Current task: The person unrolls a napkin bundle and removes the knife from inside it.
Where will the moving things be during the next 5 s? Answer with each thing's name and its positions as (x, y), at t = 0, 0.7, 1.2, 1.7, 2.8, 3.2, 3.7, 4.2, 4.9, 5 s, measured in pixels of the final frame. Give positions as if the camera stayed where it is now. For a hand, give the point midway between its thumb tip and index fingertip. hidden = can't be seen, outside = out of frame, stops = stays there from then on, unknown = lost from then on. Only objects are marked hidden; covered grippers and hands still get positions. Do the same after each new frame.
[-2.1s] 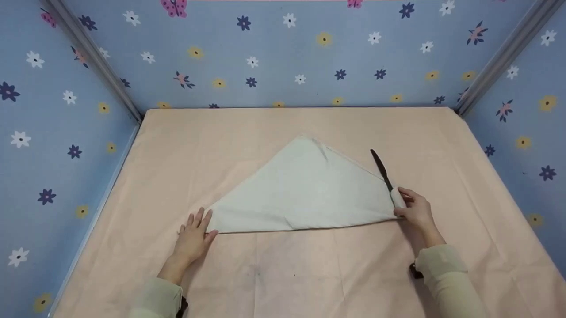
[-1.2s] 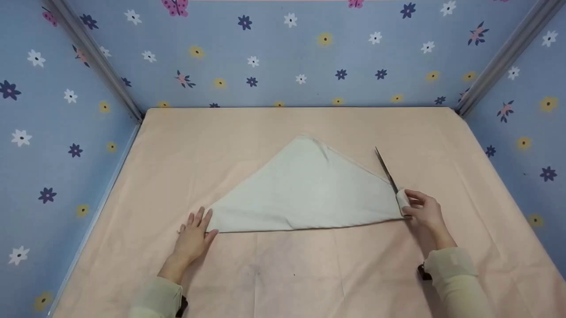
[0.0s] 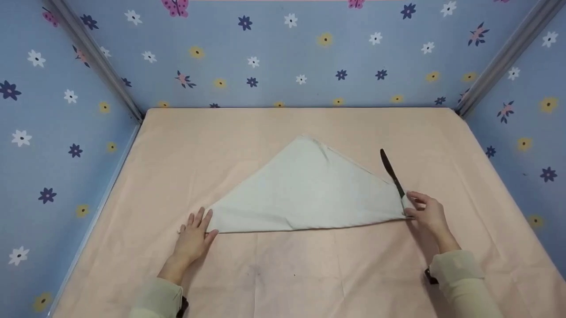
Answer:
right hand: (401, 197) (399, 198) (398, 197) (401, 197) (410, 196) stops

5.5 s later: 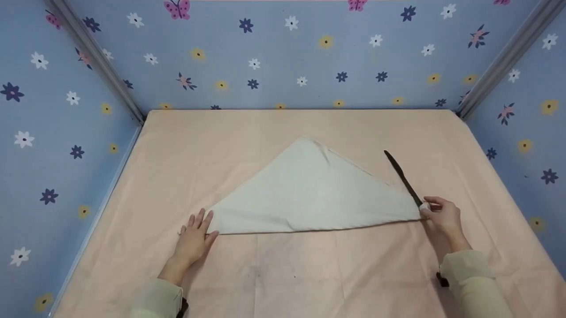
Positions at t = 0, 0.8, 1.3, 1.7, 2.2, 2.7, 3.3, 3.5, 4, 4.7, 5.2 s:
right hand: (418, 200) (423, 201) (424, 201) (423, 201) (420, 203) (420, 203) (422, 201) (425, 200) (428, 197) (430, 192) (426, 192)

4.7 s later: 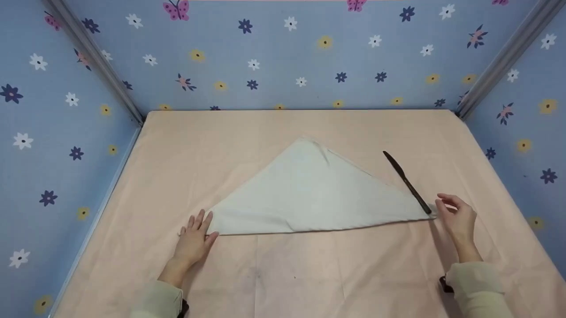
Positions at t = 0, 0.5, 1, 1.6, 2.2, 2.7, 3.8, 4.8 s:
right hand: (430, 192) (426, 192) (426, 194) (425, 186) (417, 181) (409, 181) (404, 187) (404, 188)

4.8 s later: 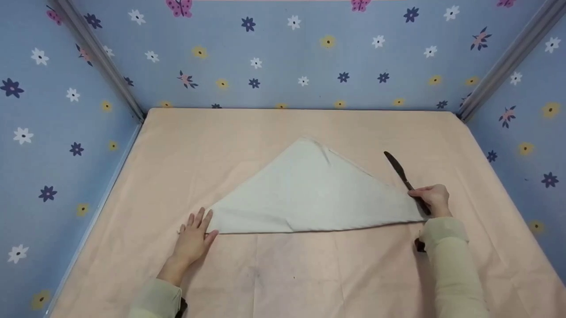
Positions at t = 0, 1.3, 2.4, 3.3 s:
dark table knife: (407, 183) (407, 183) (398, 170) hidden
right hand: (404, 189) (402, 189) (395, 176) unknown

